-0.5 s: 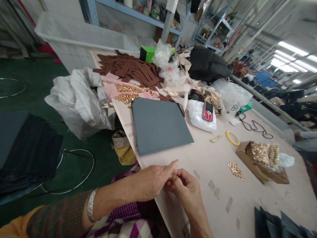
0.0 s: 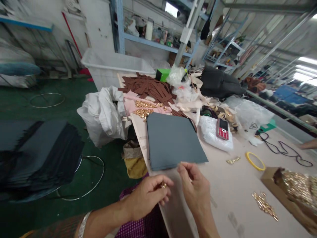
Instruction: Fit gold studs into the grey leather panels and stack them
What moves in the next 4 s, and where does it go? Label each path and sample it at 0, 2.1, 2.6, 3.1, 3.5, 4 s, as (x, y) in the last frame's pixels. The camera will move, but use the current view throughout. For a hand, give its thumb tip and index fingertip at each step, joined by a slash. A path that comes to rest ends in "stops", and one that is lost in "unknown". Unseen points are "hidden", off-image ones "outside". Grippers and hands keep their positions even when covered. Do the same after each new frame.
grey leather panel: (173, 140) (213, 211) (213, 213) (213, 215) (213, 216) (216, 218)
left hand: (169, 193)/(173, 188) (171, 209)/(194, 202) unknown
right hand: (180, 166)/(178, 167) (279, 215)/(281, 218) (277, 212)/(268, 209) (287, 214)/(279, 216) (205, 204)/(202, 208) (202, 201)/(199, 206)

